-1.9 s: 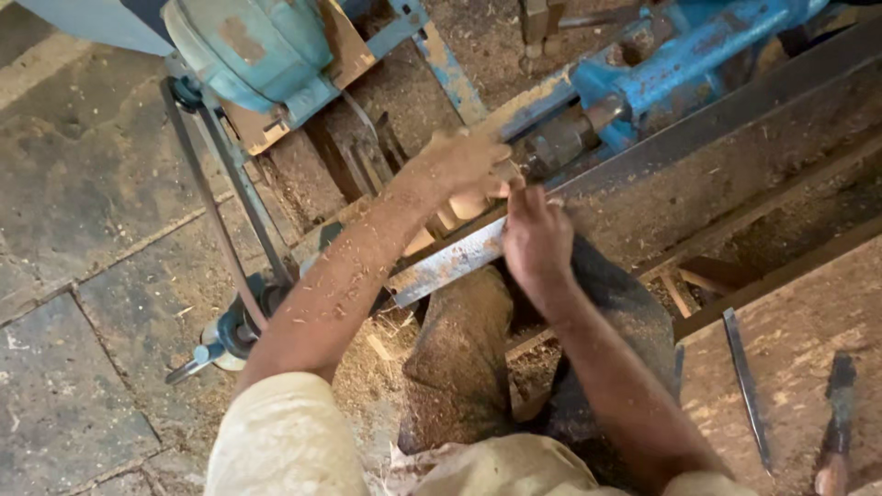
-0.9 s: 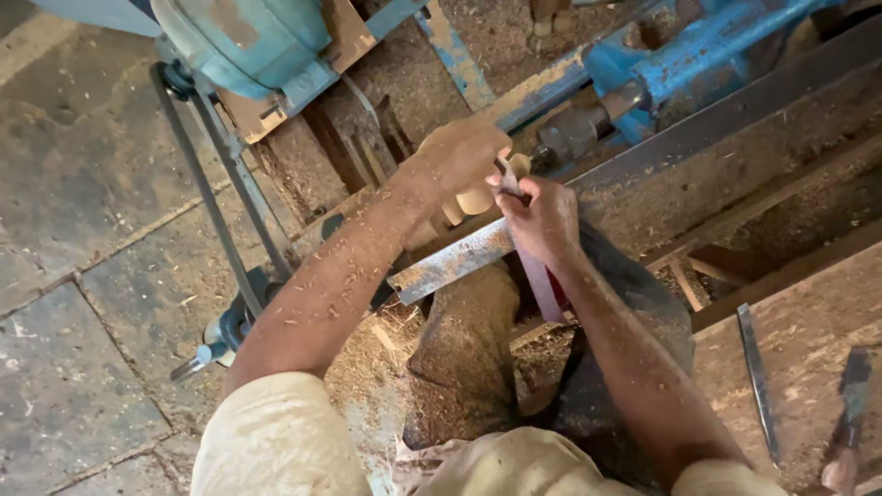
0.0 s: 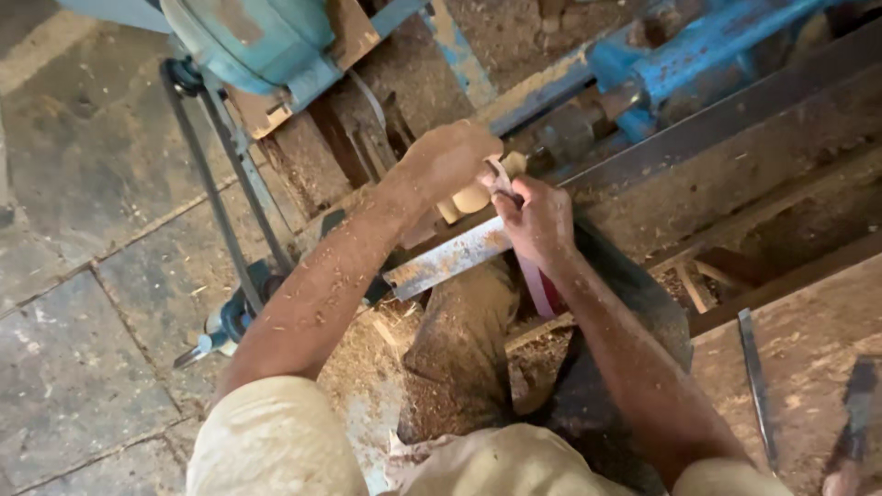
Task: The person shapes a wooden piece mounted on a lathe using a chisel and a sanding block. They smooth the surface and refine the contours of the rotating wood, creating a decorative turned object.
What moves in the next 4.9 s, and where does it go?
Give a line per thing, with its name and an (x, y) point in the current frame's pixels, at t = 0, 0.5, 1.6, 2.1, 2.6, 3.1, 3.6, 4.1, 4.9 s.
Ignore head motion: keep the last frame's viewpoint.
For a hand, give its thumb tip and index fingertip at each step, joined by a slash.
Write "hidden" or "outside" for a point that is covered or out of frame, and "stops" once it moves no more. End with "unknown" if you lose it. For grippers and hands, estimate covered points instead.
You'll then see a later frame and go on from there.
reddish-purple sandpaper strip: (524, 259) (495, 187) (483, 202) (477, 212) (493, 173) (478, 198) (494, 246) (503, 247) (490, 187)
left hand: (481, 178)/(489, 163) (477, 166)/(469, 165) (487, 170)/(483, 174) (481, 174)/(482, 171) (486, 148)/(483, 146) (465, 193)/(468, 169) (472, 194)/(479, 163) (483, 187)/(485, 160) (478, 170)/(471, 157)
right hand: (494, 198)/(508, 201) (497, 208)/(494, 188) (487, 236)/(497, 202) (487, 221)/(490, 206) (500, 191)/(499, 174) (476, 208)/(495, 216) (486, 210)/(503, 219) (491, 211)/(507, 223) (489, 222)/(491, 189)

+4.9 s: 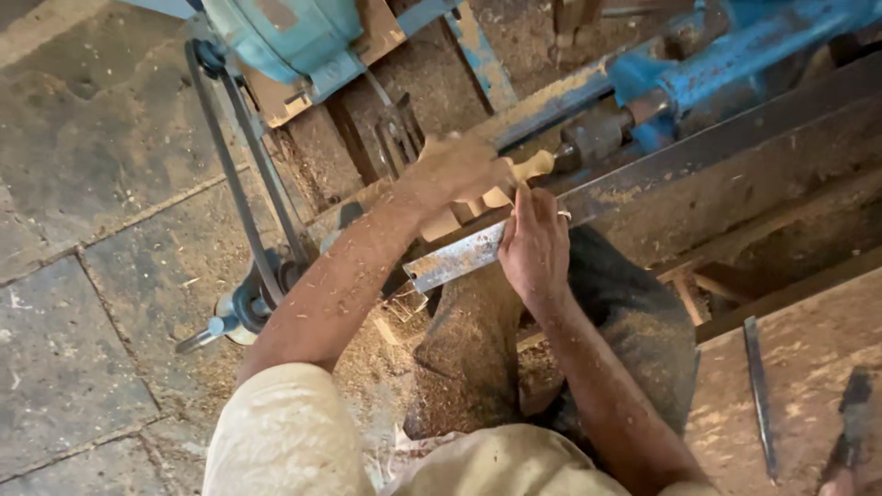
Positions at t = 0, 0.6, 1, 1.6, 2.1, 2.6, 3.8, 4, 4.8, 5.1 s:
reddish-purple sandpaper strip: (515, 183) (503, 178) (477, 195) (474, 206) (474, 198) (469, 208) (480, 174) (518, 237) (510, 251) (507, 251)
left hand: (506, 165)/(497, 152) (502, 152)/(499, 166) (485, 171)/(484, 159) (479, 188)/(477, 180) (474, 188)/(477, 163) (471, 184)/(468, 143) (477, 153)/(470, 157) (501, 165)/(489, 155) (485, 179)/(482, 161) (490, 172)/(493, 173)
right hand: (511, 218)/(517, 185) (517, 214)/(520, 175) (485, 227)/(494, 196) (482, 238)/(491, 203) (475, 240)/(483, 207) (483, 243)/(481, 212) (490, 188)/(485, 169) (505, 195)/(515, 197) (483, 194)/(503, 209) (493, 200)/(509, 209)

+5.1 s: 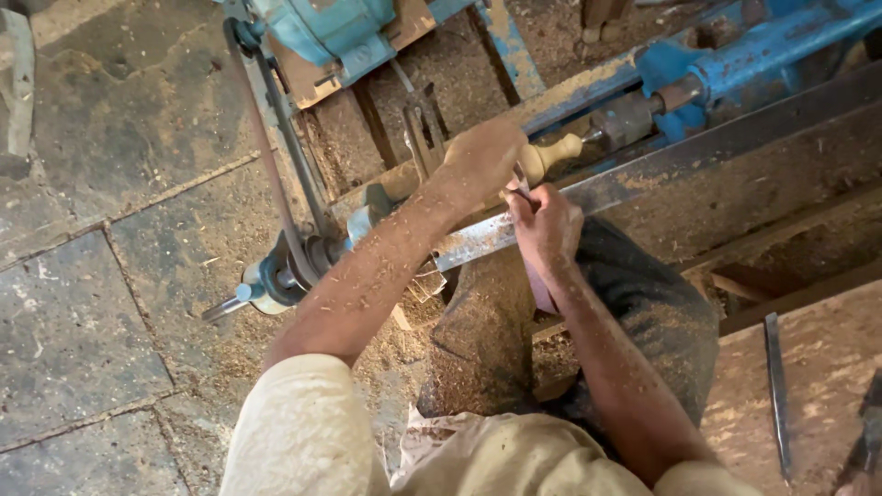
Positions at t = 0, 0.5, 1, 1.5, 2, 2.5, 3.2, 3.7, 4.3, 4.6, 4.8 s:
reddish-purple sandpaper strip: (525, 248) (520, 183) (502, 197) (501, 200) (515, 188) (529, 187) (529, 231) (534, 230) (541, 222) (543, 183) (522, 179)
left hand: (513, 168)/(516, 169) (516, 179)/(507, 157) (501, 187)/(499, 175) (497, 187)/(501, 158) (506, 157)/(497, 159) (512, 166)/(526, 140) (516, 169)/(530, 137) (517, 169)/(534, 137) (534, 154)/(543, 128) (557, 150)/(540, 127) (518, 172)/(518, 169)
right hand: (513, 196)/(529, 205) (520, 216)/(521, 187) (510, 232)/(515, 195) (504, 228)/(511, 201) (524, 207)/(514, 173) (531, 192)/(545, 197) (526, 195)/(539, 203) (526, 200)/(536, 205) (539, 184)/(545, 188) (541, 200)/(542, 181) (523, 215)/(526, 183)

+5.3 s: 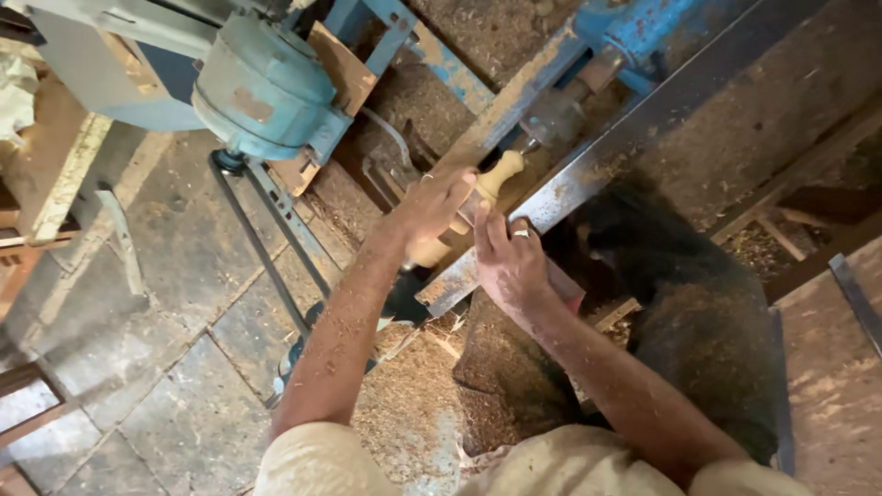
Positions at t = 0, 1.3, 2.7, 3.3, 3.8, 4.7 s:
reddish-purple sandpaper strip: (475, 209) (471, 184) (478, 194) (474, 201) (500, 243) (464, 209)
left hand: (471, 177)/(475, 166) (455, 158)/(449, 171) (465, 166)/(473, 170) (459, 195)/(456, 170) (465, 191)/(470, 160) (462, 186)/(461, 183)
right hand: (488, 239)/(485, 208) (484, 199)/(479, 188) (495, 227)/(481, 201) (473, 212)/(490, 212) (482, 208)/(502, 213) (479, 242)/(471, 207)

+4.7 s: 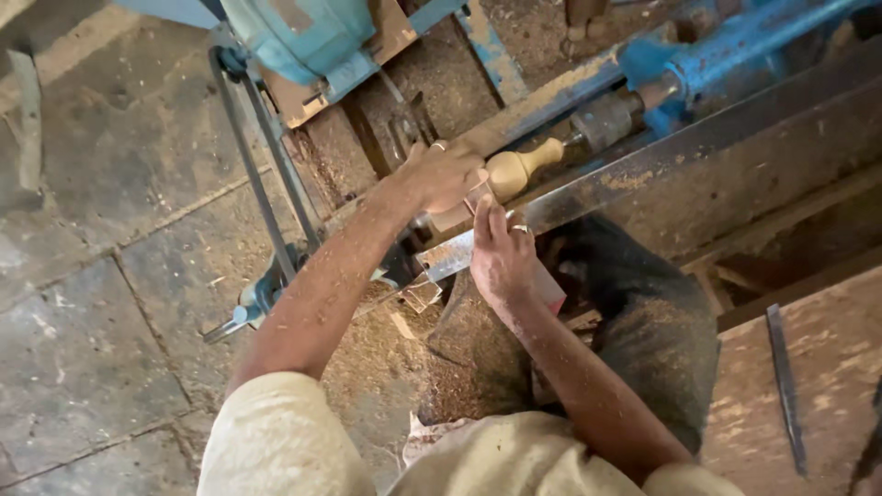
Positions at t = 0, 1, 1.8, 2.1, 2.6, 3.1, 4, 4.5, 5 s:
reddish-purple sandpaper strip: (481, 197) (481, 194) (519, 218) (507, 200) (501, 187) (529, 225) (523, 240) (531, 235) (499, 179)
left hand: (486, 174)/(481, 171) (481, 153)/(476, 161) (514, 161)/(515, 160) (490, 181)/(490, 161) (486, 156)/(497, 151) (503, 153)/(499, 149) (505, 178)/(498, 148) (507, 151)/(493, 142) (487, 163)/(480, 163)
right hand: (487, 232)/(490, 196) (492, 205)/(485, 185) (512, 213)/(530, 190) (504, 201)/(519, 205) (502, 199)/(509, 194) (517, 188)/(526, 197) (511, 203)/(527, 216) (507, 200)/(530, 187) (502, 212)/(508, 179)

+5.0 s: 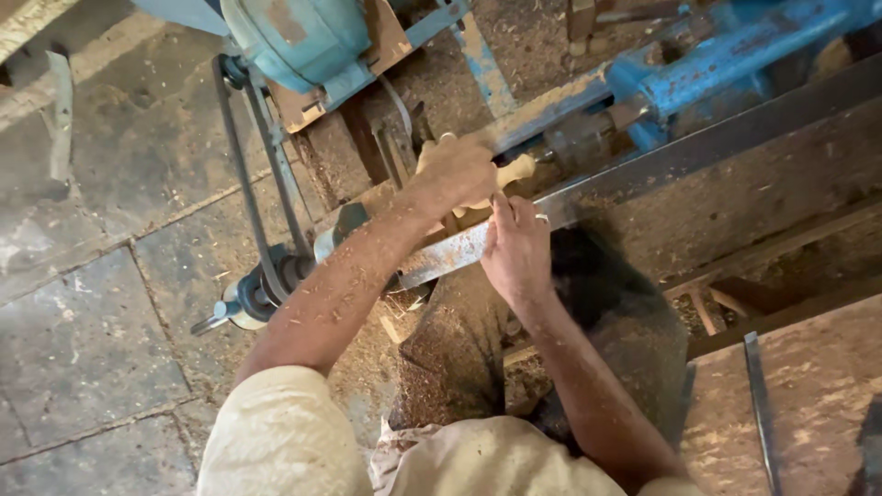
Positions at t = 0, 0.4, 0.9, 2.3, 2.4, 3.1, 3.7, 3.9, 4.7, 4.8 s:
reddish-purple sandpaper strip: (493, 193) (495, 192) (486, 199) (540, 262) (540, 261) (531, 263) (537, 264) (536, 264) (532, 257) (530, 258)
left hand: (482, 177)/(476, 177) (499, 167)/(495, 177) (494, 165)/(496, 161) (516, 169)/(505, 160) (522, 164)/(509, 153) (508, 183)/(500, 171) (521, 178)/(508, 169) (521, 179)/(506, 168) (517, 174)/(504, 159) (514, 174)/(505, 158)
right hand: (496, 225)/(502, 193) (496, 231)/(503, 195) (495, 240)/(494, 203) (505, 190)/(516, 188) (503, 191)/(517, 191) (513, 192)/(517, 189) (506, 200)/(516, 198) (508, 198)/(518, 198) (510, 191)/(521, 191) (512, 184)/(523, 191)

